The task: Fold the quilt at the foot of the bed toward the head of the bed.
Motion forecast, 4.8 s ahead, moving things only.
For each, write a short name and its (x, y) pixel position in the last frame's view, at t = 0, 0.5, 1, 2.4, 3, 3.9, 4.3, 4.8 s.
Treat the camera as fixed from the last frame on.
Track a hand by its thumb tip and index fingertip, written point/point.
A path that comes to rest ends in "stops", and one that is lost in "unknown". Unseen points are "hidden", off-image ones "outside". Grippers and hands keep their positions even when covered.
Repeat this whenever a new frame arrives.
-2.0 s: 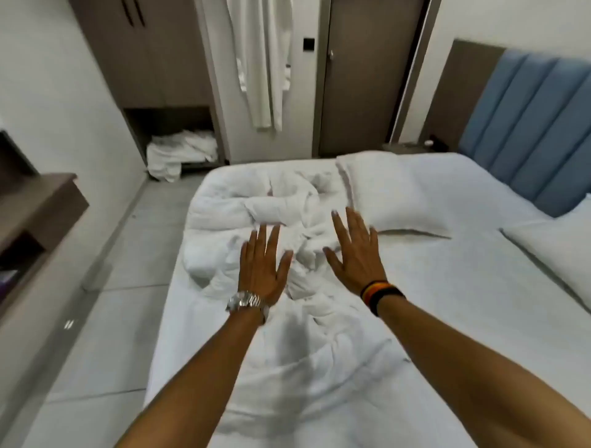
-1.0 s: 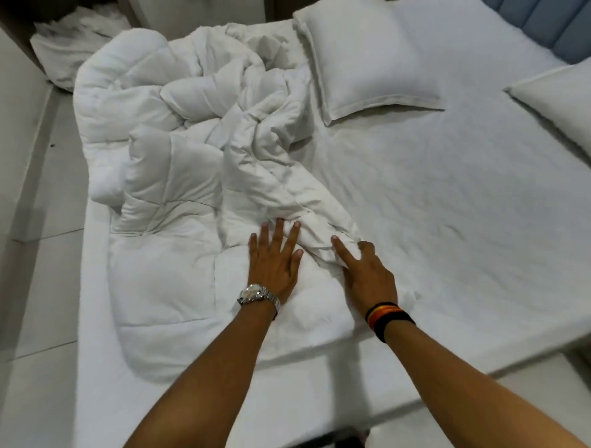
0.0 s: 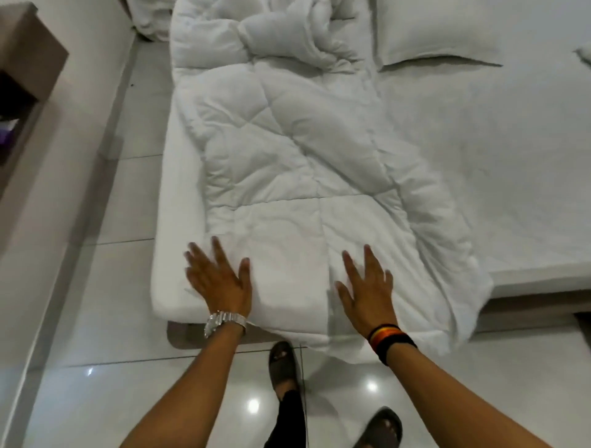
white quilt: (305, 171) (286, 172) (273, 162) (236, 120) (236, 98) (215, 8) outside outside
left hand: (246, 258)/(213, 241) (211, 270)/(187, 265) (184, 285)/(160, 282) (174, 104)/(160, 106) (179, 76)/(163, 78) outside outside outside
right hand: (340, 282)/(349, 253) (251, 279)/(261, 247) (250, 280)/(258, 250) (198, 140)/(217, 124) (191, 132)/(212, 130) (195, 8)/outside outside outside

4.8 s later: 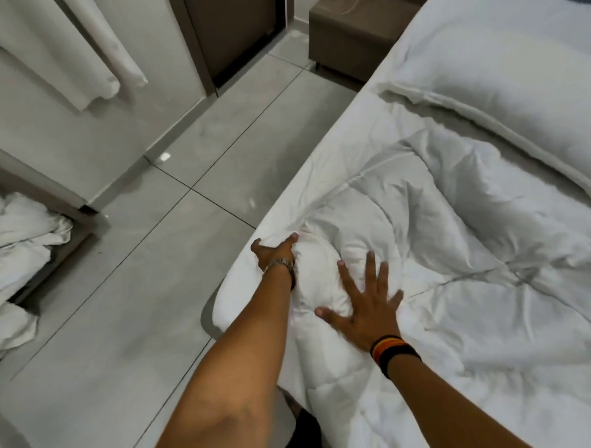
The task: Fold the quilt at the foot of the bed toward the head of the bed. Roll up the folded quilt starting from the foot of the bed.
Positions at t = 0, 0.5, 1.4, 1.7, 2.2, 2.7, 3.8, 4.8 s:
white quilt: (448, 314) (380, 271) (315, 236) (319, 228) (369, 173) (368, 201) (340, 242) (312, 183)
left hand: (300, 234)/(267, 239) (178, 266)/(155, 248) (271, 164)/(262, 141) (251, 147)/(235, 120) (332, 125)/(355, 101) (327, 101)/(334, 91) (295, 160)/(295, 150) (271, 122)/(291, 104)
right hand: (319, 310)/(346, 262) (245, 296)/(274, 248) (255, 200)/(284, 184) (261, 190)/(291, 186) (327, 142)/(353, 144) (295, 130)/(320, 145) (233, 238)/(208, 270) (210, 211)/(180, 244)

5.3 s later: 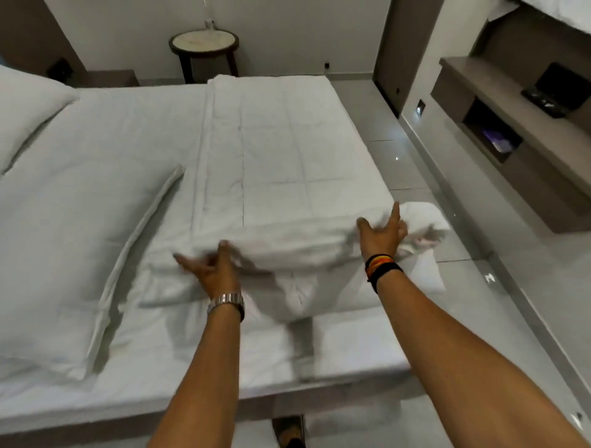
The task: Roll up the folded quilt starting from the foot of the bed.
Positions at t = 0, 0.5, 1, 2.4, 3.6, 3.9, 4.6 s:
white quilt: (291, 203) (288, 205) (293, 221) (291, 197) (320, 312) (297, 219) (282, 195)
left hand: (229, 243)/(180, 249) (244, 272)/(207, 290) (247, 286)/(206, 297) (230, 255)/(183, 283) (186, 333)/(100, 344) (196, 264)/(164, 255) (233, 226)/(186, 245)
right hand: (359, 222)/(392, 204) (347, 258)/(392, 259) (359, 275)/(385, 262) (344, 240)/(387, 246) (401, 314)/(457, 304) (370, 251)/(406, 237) (327, 219)/(372, 220)

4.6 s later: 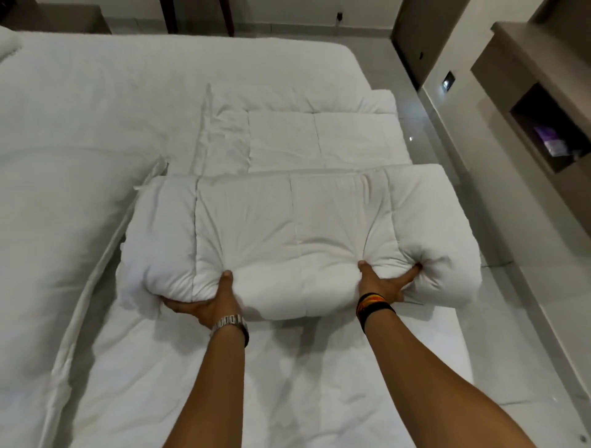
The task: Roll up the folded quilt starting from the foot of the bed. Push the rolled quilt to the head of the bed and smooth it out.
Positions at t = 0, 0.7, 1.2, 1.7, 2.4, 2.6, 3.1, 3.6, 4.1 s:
white quilt: (300, 226) (330, 438) (334, 334) (304, 232) (304, 241) (301, 239) (290, 243) (300, 244) (308, 219)
left hand: (233, 270)/(169, 295) outside (239, 426)/(177, 375) (265, 207)/(247, 184) (284, 203)/(267, 183) (280, 212)/(260, 197) (325, 238)/(275, 280) (328, 239)/(272, 281) (245, 221)/(156, 231)
right hand: (359, 261)/(418, 266) outside (440, 372)/(480, 330) (341, 203)/(359, 180) (328, 193)/(339, 171) (326, 188)/(337, 168) (308, 157)/(302, 144) (308, 168)/(298, 168) (317, 110)/(302, 79)

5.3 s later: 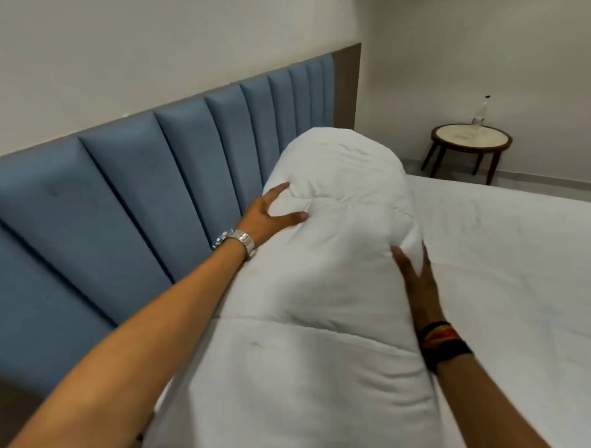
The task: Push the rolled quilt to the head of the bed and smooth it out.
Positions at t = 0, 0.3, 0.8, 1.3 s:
white quilt: (319, 286) (261, 296) (246, 301) (246, 301)
white pillow: outside outside outside (458, 388)
left hand: (307, 213)/(288, 183) (248, 285)/(246, 270) (279, 306)/(279, 289) (419, 350)/(389, 330)
right hand: (395, 248)/(417, 233) (272, 293)/(303, 289) (314, 300)/(329, 281) (516, 394)/(554, 396)

